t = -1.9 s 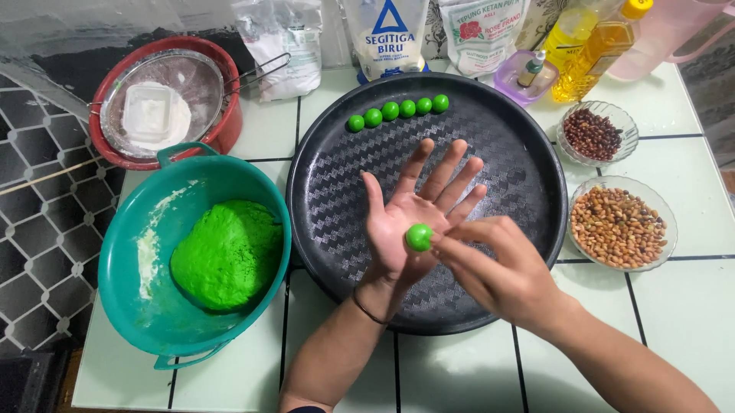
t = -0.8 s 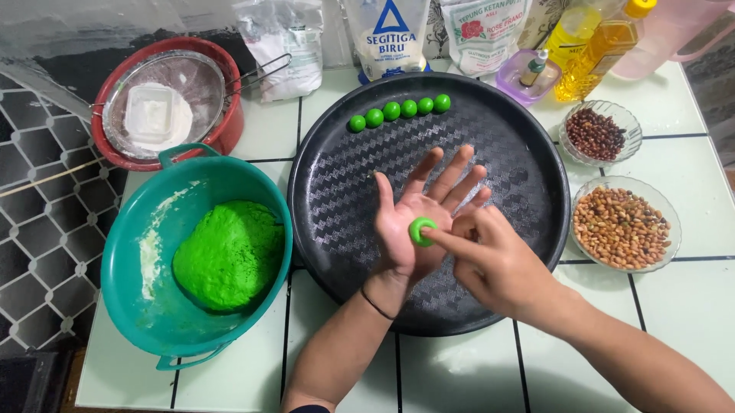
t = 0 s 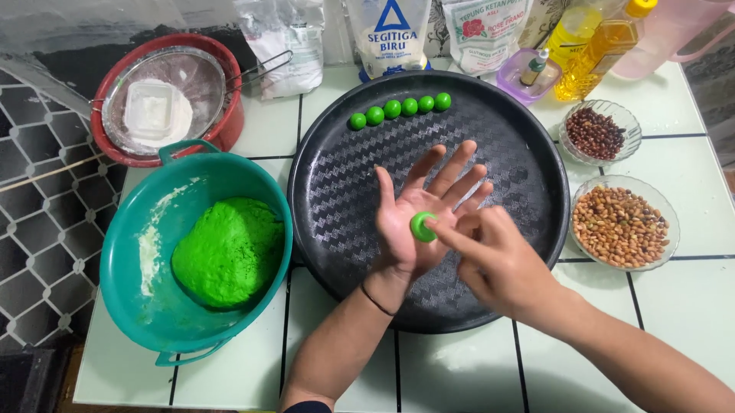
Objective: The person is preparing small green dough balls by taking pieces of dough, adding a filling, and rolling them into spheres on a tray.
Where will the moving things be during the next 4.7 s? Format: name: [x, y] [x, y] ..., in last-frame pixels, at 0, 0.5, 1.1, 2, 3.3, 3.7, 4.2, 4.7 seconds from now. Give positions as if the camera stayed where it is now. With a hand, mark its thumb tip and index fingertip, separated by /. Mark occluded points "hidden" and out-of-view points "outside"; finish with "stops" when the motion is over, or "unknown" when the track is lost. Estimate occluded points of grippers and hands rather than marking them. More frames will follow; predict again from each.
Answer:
small green dough piece: [423, 226] [422, 228] [415, 229] [425, 226] [431, 240] [421, 211] [426, 209] [452, 219]
left hand: [375, 170]/[438, 148] [375, 172]/[437, 149] [360, 191]/[420, 153] [379, 168]/[441, 148] [395, 169]/[461, 155] [391, 170]/[449, 155] [395, 169]/[453, 154] [426, 171]/[485, 164]
right hand: [462, 249]/[433, 224] [461, 251]/[428, 228] [451, 267]/[422, 230] [460, 248]/[432, 229] [433, 251]/[444, 234] [445, 225]/[431, 206] [451, 231]/[435, 216] [548, 210]/[525, 183]

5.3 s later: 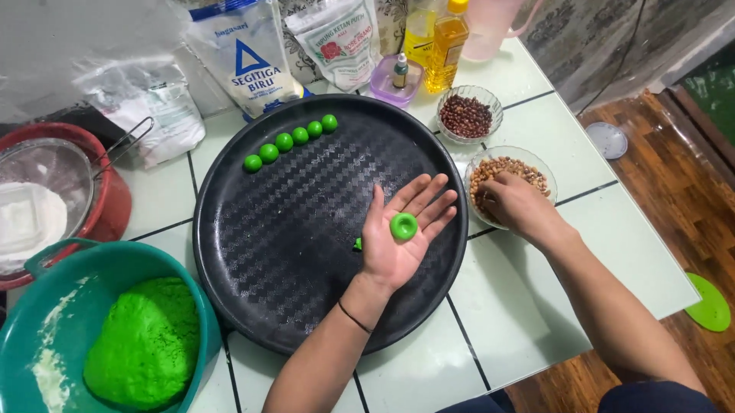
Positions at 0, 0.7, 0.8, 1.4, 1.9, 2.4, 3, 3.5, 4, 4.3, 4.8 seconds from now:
small green dough piece: [403, 226] [403, 227] [401, 226] [394, 226] [391, 228] [390, 227] [384, 227] [385, 228] [364, 232] [351, 245] [335, 249]
pinch of light brown peanuts: hidden hidden hidden hidden hidden hidden hidden hidden hidden [359, 245] [330, 251]
left hand: [375, 184]/[427, 178] [378, 184]/[426, 179] [375, 184]/[423, 178] [370, 185]/[417, 180] [363, 185]/[412, 178] [362, 185]/[409, 177] [359, 187]/[404, 179] [361, 188]/[406, 181] [332, 196]/[375, 182] [315, 213]/[357, 192] [299, 219]/[341, 196]
right hand: [487, 204]/[477, 187] [482, 203]/[478, 190] [483, 202]/[479, 191] [483, 202]/[479, 193] [483, 203]/[482, 191] [482, 203]/[489, 191] [488, 187]/[489, 178] [481, 189]/[481, 174] [446, 211]/[438, 192] [363, 247]/[353, 235] [337, 250]/[324, 244]

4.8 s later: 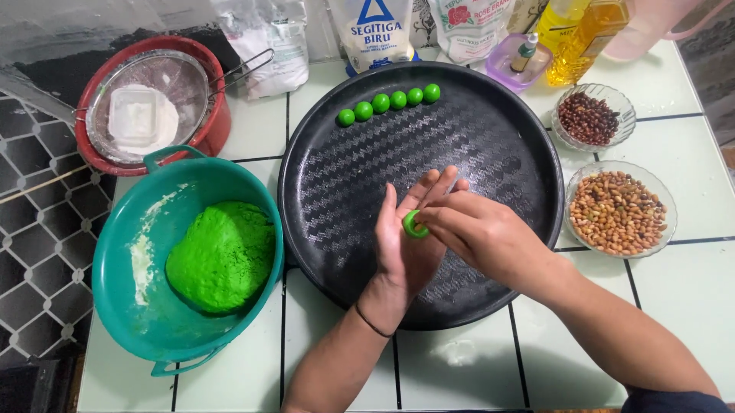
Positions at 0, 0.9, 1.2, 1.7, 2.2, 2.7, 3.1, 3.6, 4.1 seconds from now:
small green dough piece: [416, 224] [424, 230] [427, 229] [430, 227] [429, 226] [429, 224] [429, 224] [427, 221] [426, 218]
left hand: [388, 185]/[437, 173] [416, 180]/[465, 179] [412, 179]/[460, 175] [417, 181]/[459, 174] [413, 177]/[457, 174] [407, 176]/[457, 171] [406, 177]/[455, 172] stops
right hand: [425, 225]/[414, 215] [424, 226]/[424, 231] [425, 229]/[423, 213] [423, 235]/[438, 217] [425, 228]/[424, 210] [427, 237]/[427, 207] [429, 229]/[425, 210] [435, 225]/[430, 217] [441, 220]/[438, 212]

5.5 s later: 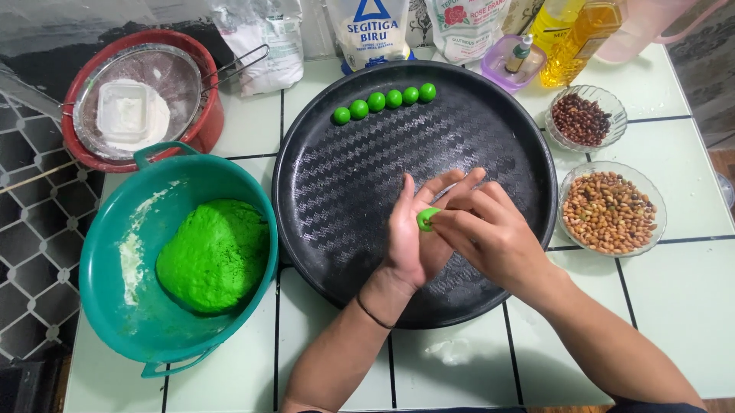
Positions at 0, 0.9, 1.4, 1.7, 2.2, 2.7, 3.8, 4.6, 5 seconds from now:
left hand: [405, 175]/[456, 174] [410, 178]/[455, 175] [407, 178]/[452, 173] [410, 180]/[455, 176] [410, 177]/[459, 175] [402, 174]/[460, 169] [393, 174]/[461, 163] stops
right hand: [435, 221]/[431, 213] [430, 219]/[429, 214] [423, 220]/[422, 212] [425, 220]/[422, 213] [431, 220]/[428, 212] [436, 217]/[433, 211] [449, 214]/[443, 209] [456, 218]/[452, 205] [448, 226]/[442, 216]

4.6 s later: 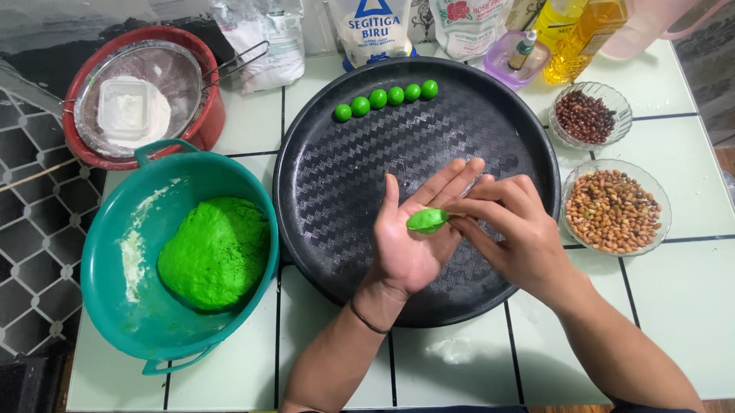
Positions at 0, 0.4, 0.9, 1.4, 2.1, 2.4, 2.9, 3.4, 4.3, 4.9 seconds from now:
left hand: [388, 175]/[461, 160] [391, 176]/[462, 162] [392, 176]/[466, 166] [397, 173]/[471, 164] [402, 177]/[464, 166] [405, 178]/[464, 169] [404, 177]/[466, 168] [402, 175]/[471, 168] [395, 175]/[469, 167] [390, 179]/[464, 167]
right hand: [456, 217]/[451, 204] [447, 225]/[441, 215] [450, 225]/[444, 213] [440, 226]/[437, 219] [427, 226]/[423, 217] [423, 227]/[421, 219] [430, 225]/[424, 218] [436, 225]/[430, 217] [444, 223]/[440, 215] [449, 225]/[445, 218]

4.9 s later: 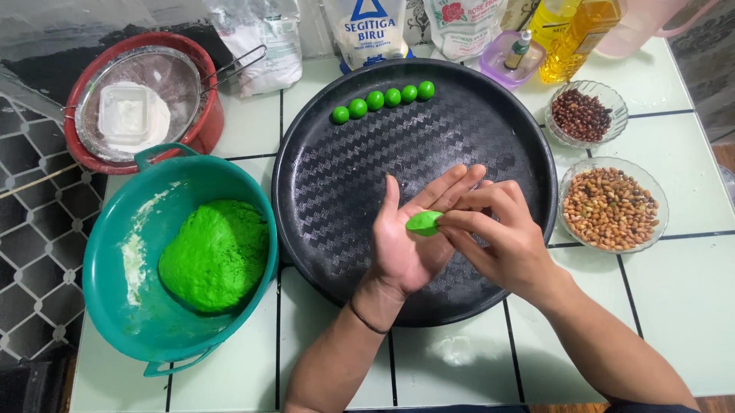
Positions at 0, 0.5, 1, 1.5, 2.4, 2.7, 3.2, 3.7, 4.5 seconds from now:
left hand: [387, 180]/[461, 167] [381, 180]/[459, 167] [381, 179]/[462, 167] [374, 176]/[449, 159] [376, 176]/[449, 160] [380, 174]/[448, 162] [389, 173]/[450, 166] [392, 173]/[448, 165] [379, 172]/[440, 155]
right hand: [446, 225]/[442, 218] [449, 224]/[444, 217] [451, 224]/[448, 214] [468, 217]/[462, 201] [450, 228]/[439, 214] [451, 229]/[434, 217] [444, 231]/[420, 219] [440, 231]/[414, 218] [425, 236]/[427, 203]

